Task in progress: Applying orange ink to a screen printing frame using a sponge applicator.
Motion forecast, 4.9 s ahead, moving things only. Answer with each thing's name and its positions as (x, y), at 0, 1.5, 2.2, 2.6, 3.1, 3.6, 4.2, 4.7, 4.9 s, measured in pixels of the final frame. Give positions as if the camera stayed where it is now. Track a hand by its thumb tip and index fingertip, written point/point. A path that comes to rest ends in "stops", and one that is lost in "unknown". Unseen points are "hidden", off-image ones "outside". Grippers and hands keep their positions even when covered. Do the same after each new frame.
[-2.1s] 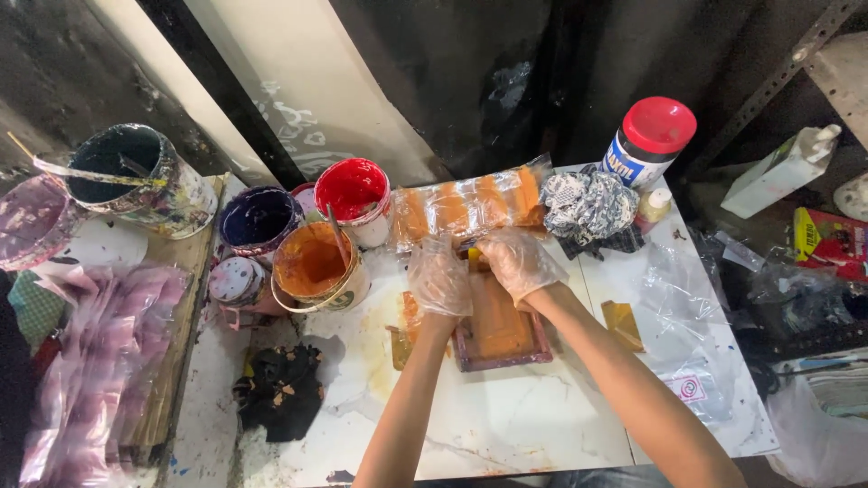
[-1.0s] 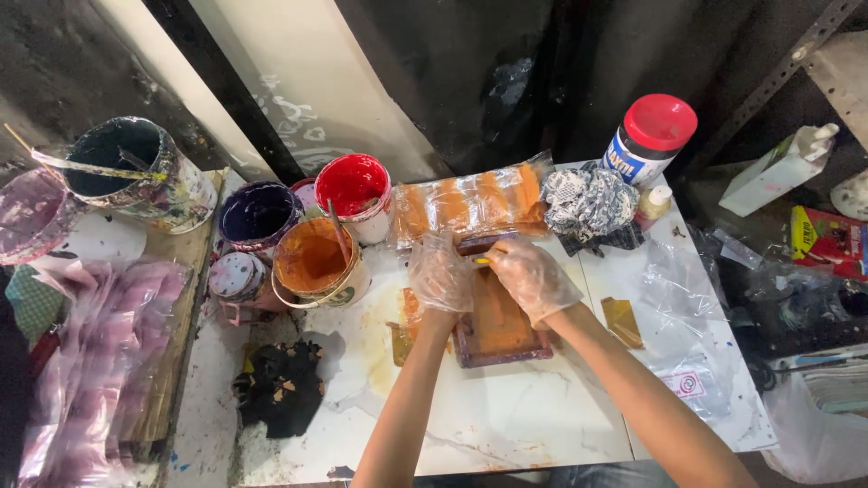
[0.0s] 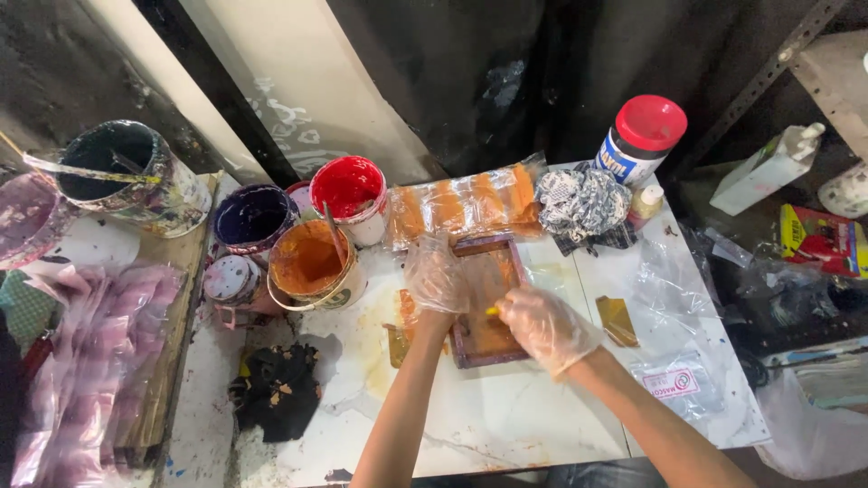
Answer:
small yellow squeegee applicator: (494, 310) (475, 256) (492, 335) (480, 261) (489, 314) (495, 312) (481, 289) (494, 311) (488, 258)
left hand: (450, 250)/(451, 251) (450, 237)/(458, 241) (447, 249)/(453, 248) (449, 248)/(456, 247) (449, 248)/(453, 249) (451, 244)/(455, 248) (452, 250)/(454, 251) (447, 248)/(448, 249) (458, 234)/(455, 229)
right hand: (506, 314)/(515, 327) (476, 263)/(482, 267) (507, 343)/(507, 345) (483, 265)/(485, 260) (498, 325)/(495, 329) (500, 316)/(502, 314) (496, 298)/(487, 300) (507, 310)/(501, 309) (503, 260)/(494, 254)

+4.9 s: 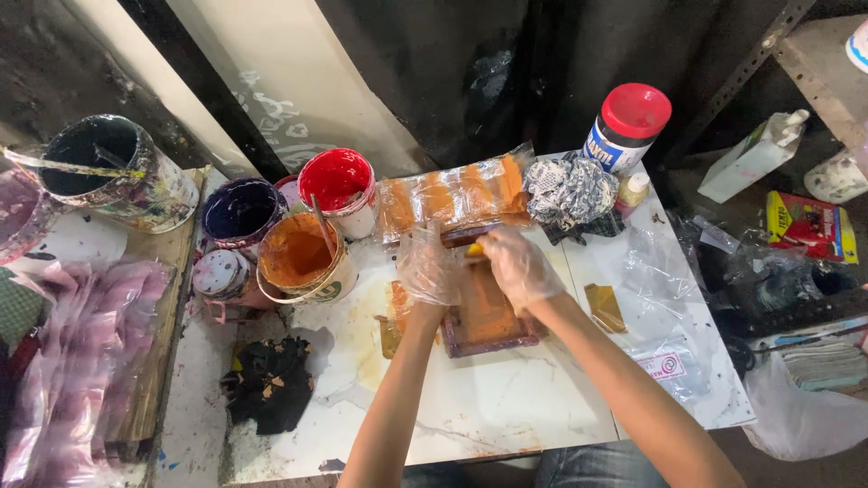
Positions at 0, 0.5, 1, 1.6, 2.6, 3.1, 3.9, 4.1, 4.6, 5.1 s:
small yellow squeegee applicator: (476, 249) (478, 236) (478, 236) (480, 235) (522, 178) (539, 176) (504, 233) stops
wooden screen printing frame: (484, 291) (485, 291) (480, 289) (483, 290) (524, 245) (537, 241) (506, 289) stops
left hand: (445, 225)/(441, 220) (456, 257)/(443, 219) (426, 247)/(432, 245) (424, 297)/(410, 267) (400, 295)/(398, 269) (390, 292)/(391, 276) (386, 278)/(392, 271) (421, 281)/(423, 284) (433, 287)/(434, 279) (457, 263)/(456, 252)
right hand: (492, 251)/(483, 245) (503, 249)/(510, 238) (506, 268)/(511, 265) (508, 268)/(512, 269) (549, 222)/(546, 222) (571, 218)/(571, 211) (532, 264)/(538, 259) (526, 264)/(532, 258) (532, 261)/(534, 260) (533, 259)/(534, 261)

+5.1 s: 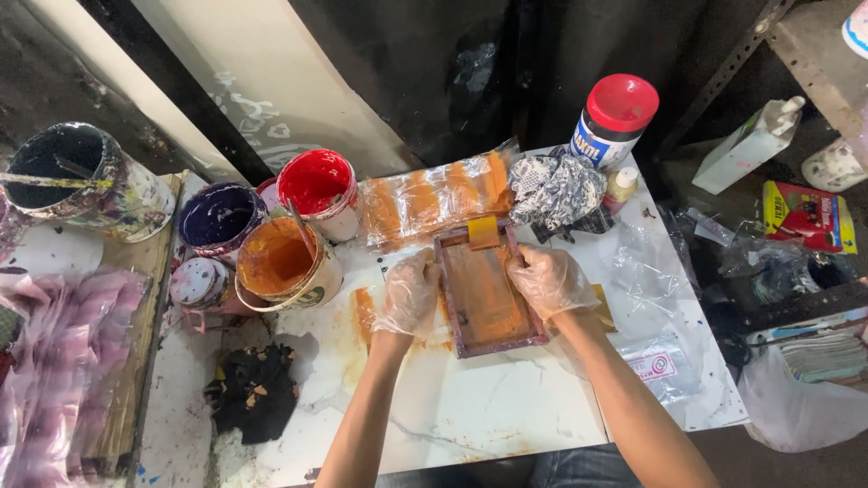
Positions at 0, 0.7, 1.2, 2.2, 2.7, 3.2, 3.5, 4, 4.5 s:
left hand: (437, 266)/(436, 255) (430, 248)/(433, 241) (454, 221)/(452, 215) (428, 233)/(439, 234) (447, 308)/(438, 269) (447, 316)/(439, 256) (451, 317)/(439, 252) (438, 268)/(431, 253) (458, 218)/(457, 224)
right hand: (513, 261)/(515, 262) (512, 257)/(519, 271) (510, 258)/(519, 269) (499, 263)/(516, 260) (512, 261)/(518, 267) (514, 260)/(522, 265) (516, 258)/(521, 266) (509, 259)/(516, 257) (489, 255)/(496, 219)

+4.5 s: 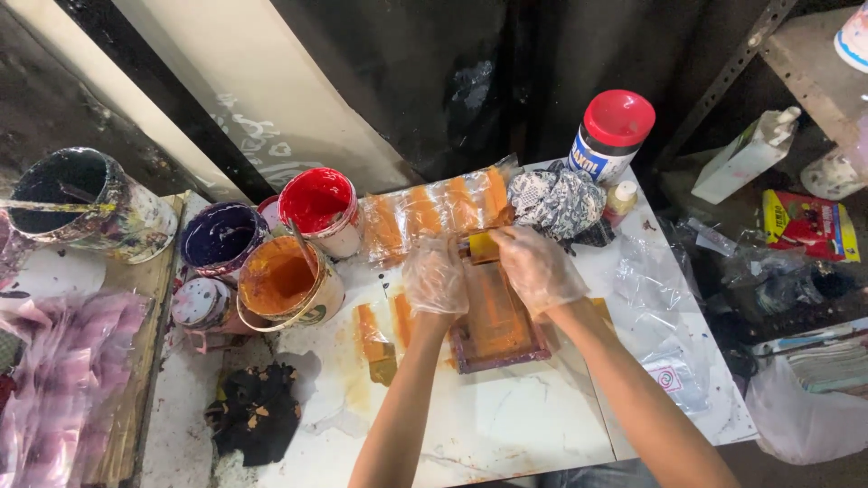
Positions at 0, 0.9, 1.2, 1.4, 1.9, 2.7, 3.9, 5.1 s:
small yellow squeegee applicator: (483, 247) (472, 286) (486, 338) (485, 302) (473, 257) (480, 295) (479, 299) (469, 268)
left hand: (458, 235)/(457, 242) (459, 244)/(454, 250) (442, 250)/(453, 260) (447, 234)/(438, 245) (447, 237)/(438, 239) (453, 242)/(446, 248) (456, 243)/(445, 258) (452, 248)/(440, 240)
right hand: (489, 273)/(495, 236) (485, 293)/(484, 300) (518, 347)/(486, 329) (490, 307)/(491, 315) (482, 269)/(480, 265) (484, 302)/(494, 310) (487, 303)/(487, 308) (474, 274)/(476, 269)

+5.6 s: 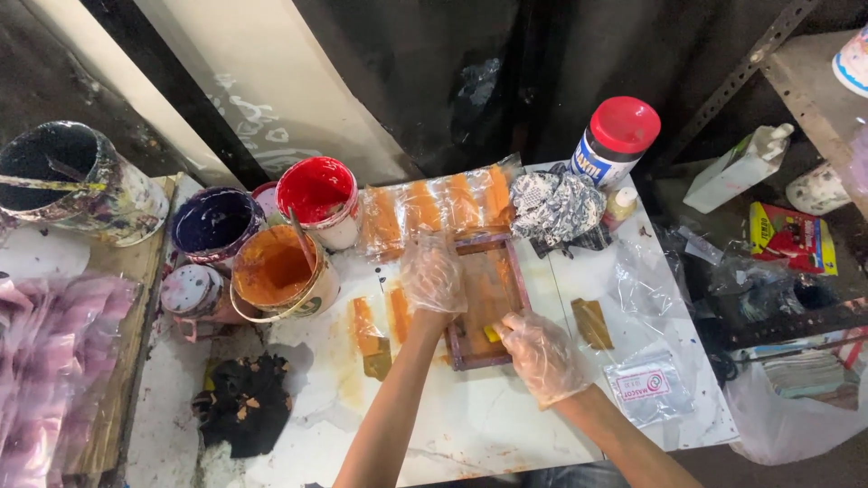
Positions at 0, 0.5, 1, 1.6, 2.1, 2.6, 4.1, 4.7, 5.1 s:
small yellow squeegee applicator: (491, 332) (475, 263) (492, 336) (481, 297) (480, 279) (488, 328) (477, 270) (491, 304) (482, 292)
left hand: (455, 272)/(450, 251) (456, 231)/(449, 247) (456, 239)/(454, 248) stops
right hand: (512, 335)/(496, 326) (478, 265)/(484, 268) (505, 334)/(503, 333) (498, 298)/(496, 303) (492, 283)/(491, 285) (492, 339)/(493, 338) (486, 274)/(491, 279) (496, 305)/(501, 313) (497, 318)/(492, 309)

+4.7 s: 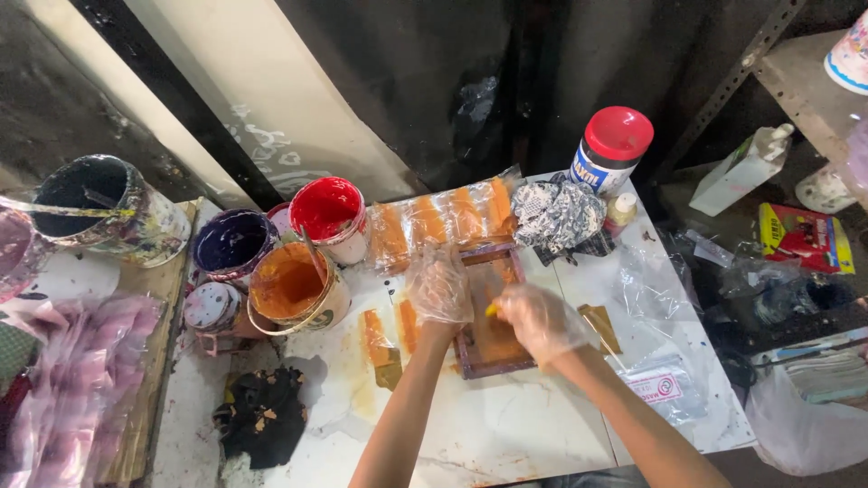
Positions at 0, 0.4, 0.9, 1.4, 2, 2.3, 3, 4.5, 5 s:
small yellow squeegee applicator: (492, 310) (483, 299) (487, 296) (486, 321) (480, 279) (485, 312) (475, 278) (487, 304) (488, 332)
right hand: (497, 312)/(503, 319) (499, 324)/(494, 316) (496, 299)/(493, 295) (504, 334)/(502, 336) (495, 289)/(488, 283) (497, 323)/(485, 313) (485, 286)/(483, 285) (501, 310)/(502, 311) (493, 342)/(494, 341)

